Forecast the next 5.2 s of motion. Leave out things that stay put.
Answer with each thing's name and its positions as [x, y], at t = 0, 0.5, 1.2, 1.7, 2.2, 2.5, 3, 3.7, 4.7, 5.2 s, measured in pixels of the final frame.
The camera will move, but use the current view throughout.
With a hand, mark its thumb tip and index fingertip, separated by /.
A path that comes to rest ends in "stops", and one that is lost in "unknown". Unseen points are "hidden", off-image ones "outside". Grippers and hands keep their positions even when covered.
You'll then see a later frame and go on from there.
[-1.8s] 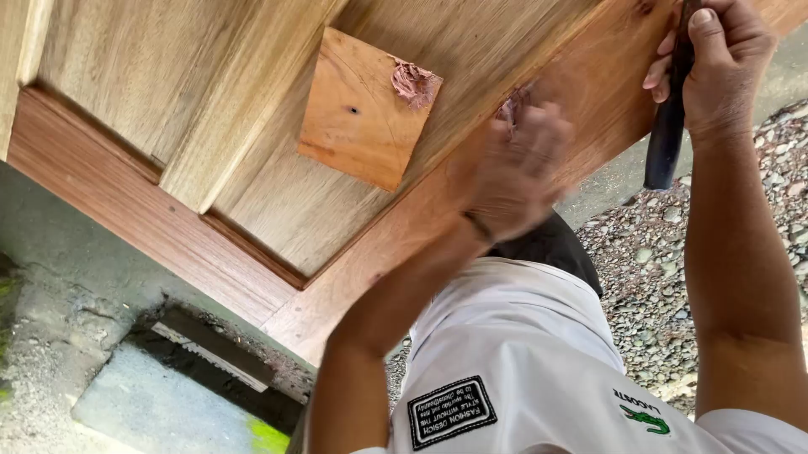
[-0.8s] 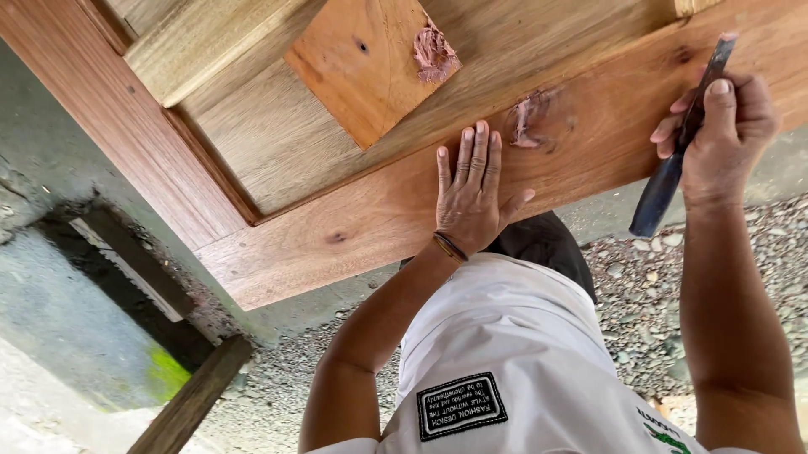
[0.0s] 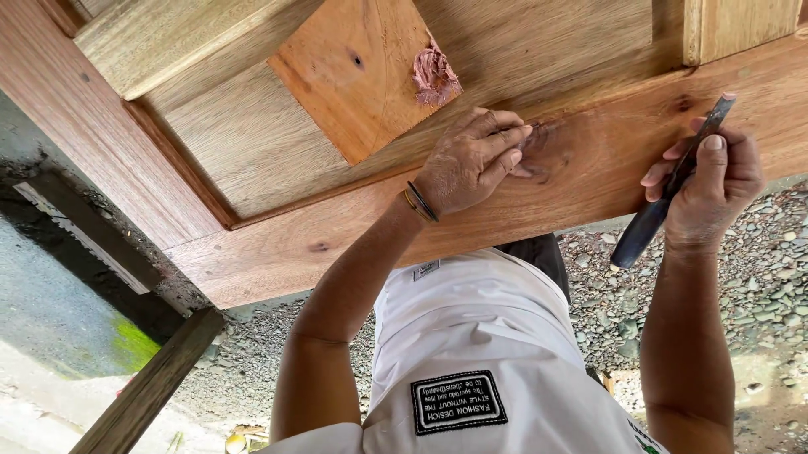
chisel with dark blue handle: [675, 179] [675, 178] [669, 105] [626, 54] [572, 35] [523, 29] [503, 33] [502, 31] [507, 16] [503, 5]
left hand: [519, 150]/[531, 131] [511, 148]/[524, 131] [494, 151]/[496, 123] [344, 185]/[331, 180] [336, 189]/[329, 184] [332, 191]/[326, 186] [330, 192]/[324, 187] [329, 193]/[324, 188] stops
right hand: [714, 137]/[691, 134] [714, 137]/[692, 135] [620, 97]/[610, 78] [550, 110]/[536, 107] [540, 107]/[509, 112] [539, 86]/[508, 118] [526, 93]/[517, 116] [524, 93]/[522, 113] [528, 78]/[515, 112] [516, 79]/[504, 105]

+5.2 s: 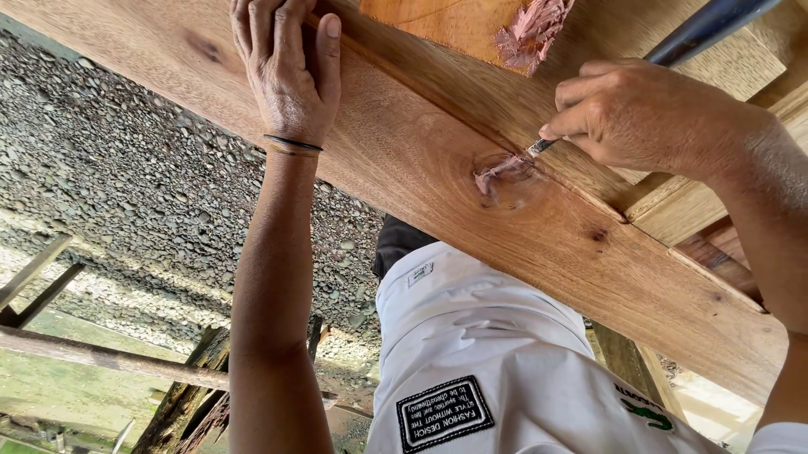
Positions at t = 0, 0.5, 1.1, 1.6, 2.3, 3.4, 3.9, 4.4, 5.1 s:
chisel with dark blue handle: [644, 66] [679, 85] [676, 108] [692, 129] [627, 66] [600, 55] [599, 55] [625, 55] [611, 57]
left hand: [329, 18]/[314, 2] [369, 55]/outside [365, 53]/[361, 6] [366, 52]/[359, 13] [370, 46]/[363, 12] [367, 47]/[358, 39] stops
right hand: [578, 129]/[544, 135] [605, 67]/[584, 45] [573, 70]/[553, 36] [568, 94]/[583, 106] [563, 130]/[531, 134] [558, 131]/[532, 137] [560, 134]/[536, 138] [571, 122]/[543, 131] [557, 129]/[534, 134]

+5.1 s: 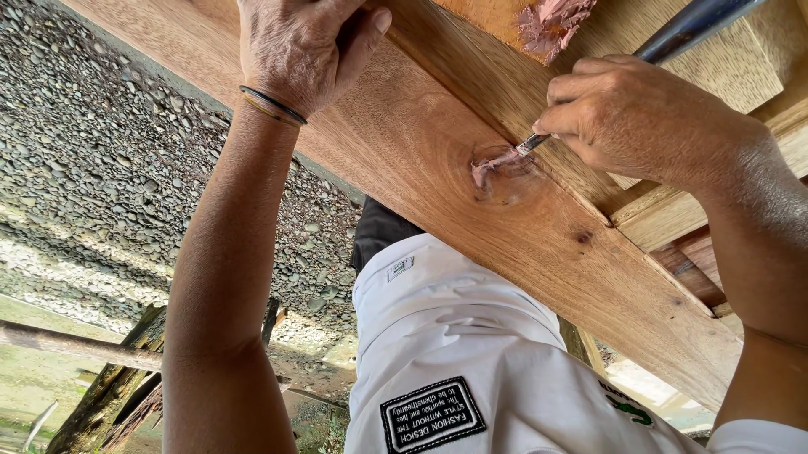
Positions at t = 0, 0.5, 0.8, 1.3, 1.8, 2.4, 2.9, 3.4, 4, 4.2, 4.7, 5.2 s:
chisel with dark blue handle: [634, 61] [635, 57] [639, 66] [687, 97] [653, 80] [716, 88] [631, 179] [639, 157] [614, 178] [614, 177] [676, 170] [668, 93]
left hand: [378, 11]/[369, 5] [378, 10]/outside [378, 10]/outside [379, 12]/outside [380, 11]/outside [378, 9]/outside [379, 8]/outside [379, 11]/outside [379, 12]/outside [380, 12]/outside [380, 14]/outside [383, 12]/outside
right hand: [567, 130]/[543, 132] [568, 127]/[545, 132] [585, 127]/[564, 142] [596, 132]/[577, 144] [580, 140]/[567, 150] [606, 121]/[599, 119] [586, 97]/[589, 95] [622, 69]/[617, 63] [571, 110]/[588, 86] [569, 103]/[583, 81] [585, 173]/[567, 145] [575, 141]/[559, 142]

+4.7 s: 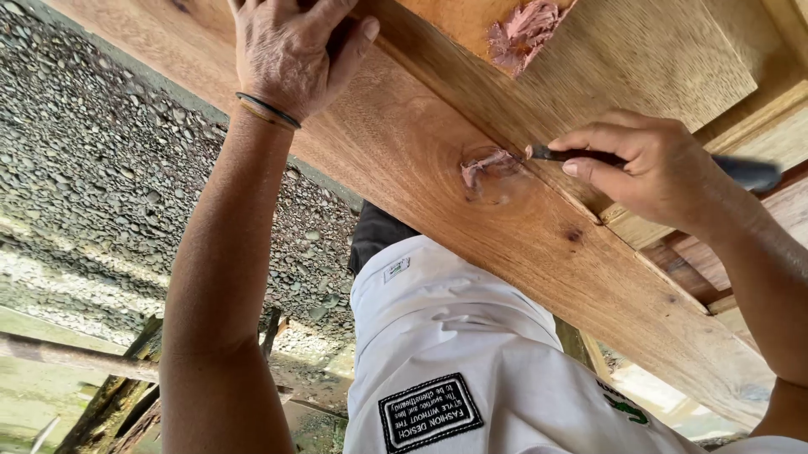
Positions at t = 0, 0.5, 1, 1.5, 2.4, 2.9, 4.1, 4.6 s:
chisel with dark blue handle: [656, 164] [646, 91] [625, 73] [628, 88] [618, 74] [620, 65] [626, 87] [641, 99]
right hand: [569, 170]/[552, 143] [560, 139]/[545, 141] [565, 139]/[551, 148] [568, 151]/[561, 157] [568, 142]/[567, 153] [571, 129]/[565, 140] [564, 155]/[554, 162] [555, 134]/[564, 134]

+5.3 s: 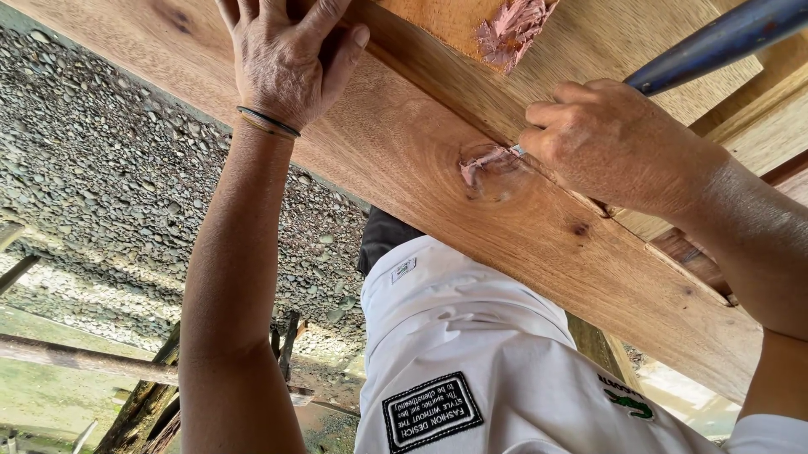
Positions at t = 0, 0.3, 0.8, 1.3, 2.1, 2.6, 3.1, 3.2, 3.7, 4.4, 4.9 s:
chisel with dark blue handle: [626, 88] [621, 88] [647, 103] [633, 97] [619, 93] [622, 95] [615, 108] [630, 104] [625, 100] [662, 174] [654, 205]
left hand: [360, 25]/outside [360, 25]/outside [360, 24]/outside [360, 24]/outside [359, 25]/outside [358, 25]/outside [359, 24]/outside [357, 22]/outside [357, 23]/outside [352, 23]/outside [559, 250]/[575, 187]
right hand: [557, 145]/[553, 157] [554, 145]/[552, 158] [562, 127]/[568, 129] [565, 144]/[558, 162] [553, 138]/[550, 159] [555, 144]/[550, 162] [544, 152]/[540, 146] [543, 131]/[568, 140] [555, 144]/[551, 164] [580, 152]/[574, 141] [615, 170]/[607, 158]

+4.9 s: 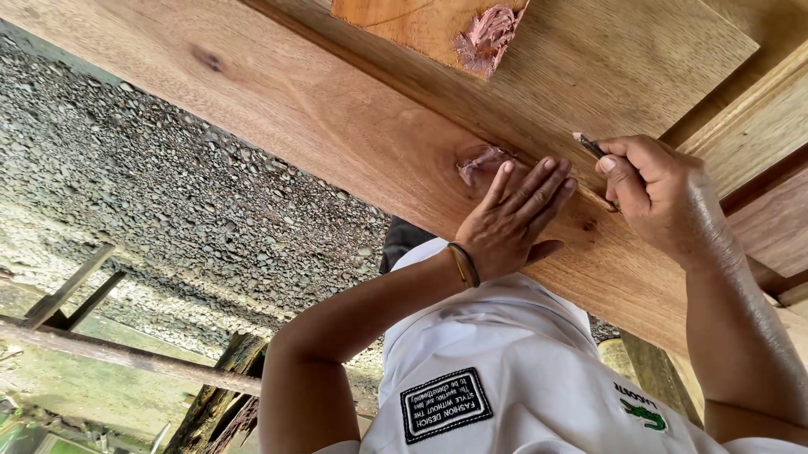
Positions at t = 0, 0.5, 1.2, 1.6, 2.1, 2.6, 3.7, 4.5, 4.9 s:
chisel with dark blue handle: [650, 193] [654, 204] [649, 221] [599, 212] [574, 212] [570, 215] [548, 224] [558, 241] [596, 252]
left hand: [565, 246]/[573, 181] [523, 221]/[513, 163] [515, 214]/[505, 160] [362, 116]/[318, 76] [351, 104]/[304, 71] [351, 103]/[306, 73] [352, 103]/[309, 73] [350, 102]/[310, 74] [435, 140]/[397, 95]
right hand: [607, 160]/[600, 149] [601, 171]/[598, 163] [594, 186]/[588, 166] [539, 193]/[534, 172] [518, 179]/[514, 168] [513, 177]/[510, 170] [507, 178]/[504, 165] [514, 195]/[516, 182] [551, 188]/[549, 174]

